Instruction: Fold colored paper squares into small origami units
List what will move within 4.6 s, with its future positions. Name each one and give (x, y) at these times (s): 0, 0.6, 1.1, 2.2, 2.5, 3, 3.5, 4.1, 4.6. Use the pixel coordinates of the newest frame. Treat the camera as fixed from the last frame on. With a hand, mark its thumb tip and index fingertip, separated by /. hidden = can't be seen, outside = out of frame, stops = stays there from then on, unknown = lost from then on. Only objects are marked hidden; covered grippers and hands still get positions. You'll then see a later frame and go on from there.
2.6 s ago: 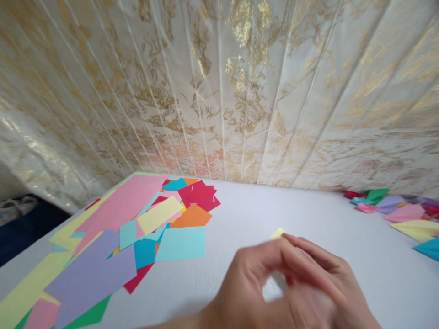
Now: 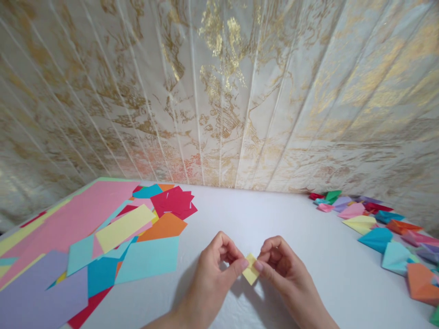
small yellow origami piece: (251, 270) (258, 263) (244, 264) (249, 264) (245, 263) (248, 266) (249, 269) (251, 264) (252, 265)
left hand: (247, 258)/(237, 257) (245, 265)/(251, 279) (245, 250)/(239, 275) (255, 267)/(244, 286) (252, 265)/(243, 281) (251, 269)/(247, 276) (248, 264)/(248, 265) (244, 261)/(247, 265) (253, 266)/(248, 276)
right hand: (256, 258)/(262, 256) (257, 262)/(263, 274) (252, 276)/(244, 271) (255, 262)/(259, 267) (253, 264)/(249, 271) (249, 273)/(245, 270) (251, 268)/(246, 263) (255, 261)/(251, 267) (251, 266)/(249, 271)

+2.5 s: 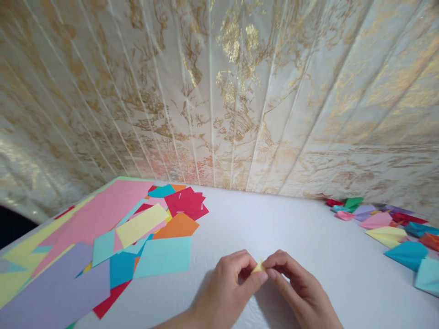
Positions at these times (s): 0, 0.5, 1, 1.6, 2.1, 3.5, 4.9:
small yellow origami piece: (259, 268) (262, 271) (263, 275) (266, 270) (266, 270) (262, 266) (272, 272)
left hand: (266, 271)/(257, 286) (266, 275)/(261, 281) (262, 269)/(262, 271) (259, 266)/(261, 270) (268, 271)/(263, 281) (255, 269)/(263, 267) (265, 273)/(263, 279)
right hand: (268, 270)/(263, 276) (264, 279)/(258, 275) (265, 274)/(259, 268) (270, 267)/(265, 273) (266, 272)/(263, 276) (264, 272)/(262, 276) (269, 271)/(270, 277)

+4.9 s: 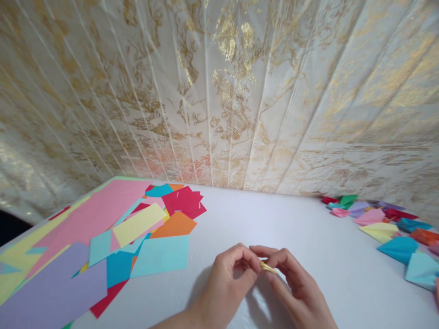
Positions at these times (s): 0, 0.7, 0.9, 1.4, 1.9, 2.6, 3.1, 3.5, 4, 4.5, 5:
small yellow origami piece: (268, 268) (257, 263) (259, 266) (261, 263) (262, 265) (255, 264) (258, 267) (260, 255) (255, 263) (262, 266) (258, 260)
left hand: (261, 270)/(259, 275) (257, 255)/(253, 275) (259, 261)/(253, 281) (264, 264)/(257, 280) (264, 264)/(260, 280) (255, 271)/(256, 268) (252, 264)/(254, 270) (250, 253)/(248, 249) (259, 262)/(256, 272) (261, 266)/(269, 273) (252, 260)/(253, 254)
right hand: (265, 267)/(265, 273) (265, 274)/(259, 268) (263, 273)/(261, 279) (266, 262)/(268, 256) (266, 264)/(269, 263) (264, 269)/(259, 268) (264, 266)/(262, 277) (271, 258)/(272, 269) (269, 264)/(272, 275) (264, 267)/(268, 279) (266, 266)/(262, 264)

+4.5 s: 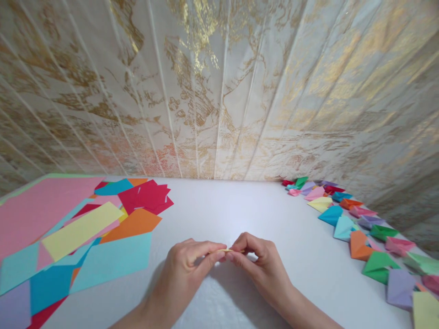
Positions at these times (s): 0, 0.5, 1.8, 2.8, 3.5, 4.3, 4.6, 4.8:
small yellow origami piece: (225, 250) (225, 245) (222, 252) (288, 207) (299, 197) stops
left hand: (223, 251)/(231, 255) (216, 247)/(218, 241) (210, 255)/(214, 251) (217, 250)/(218, 247) (215, 255)/(219, 253) stops
right hand: (227, 251)/(230, 262) (229, 250)/(226, 248) (232, 258)/(221, 245) (279, 205)/(277, 211) (296, 195)/(298, 200) (299, 196)/(299, 201) (298, 196)/(298, 200) (299, 196)/(296, 198)

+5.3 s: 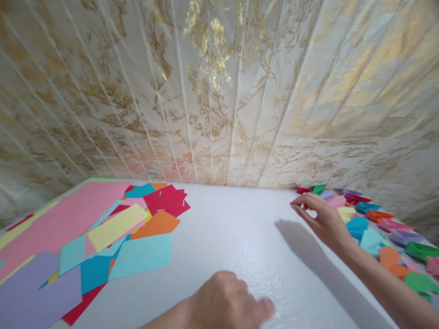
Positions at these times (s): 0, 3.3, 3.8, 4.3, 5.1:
right hand: (295, 208)/(292, 211) (224, 299)/(206, 275) (225, 298)/(207, 277) (235, 301)/(213, 265) (251, 235)/(256, 250)

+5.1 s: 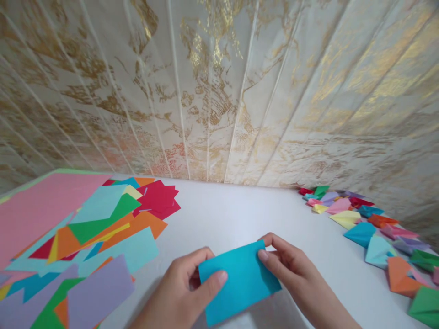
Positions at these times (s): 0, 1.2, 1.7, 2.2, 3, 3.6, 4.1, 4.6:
teal blue paper sheet: (239, 281) (259, 286) (243, 280) (257, 276) stops
right hand: (257, 252)/(260, 266) (268, 302)/(270, 307) (255, 277)/(251, 269) (267, 267)/(257, 263) (269, 264)/(257, 267) (265, 273)/(251, 268) (268, 285)/(252, 265) (294, 306)/(251, 265)

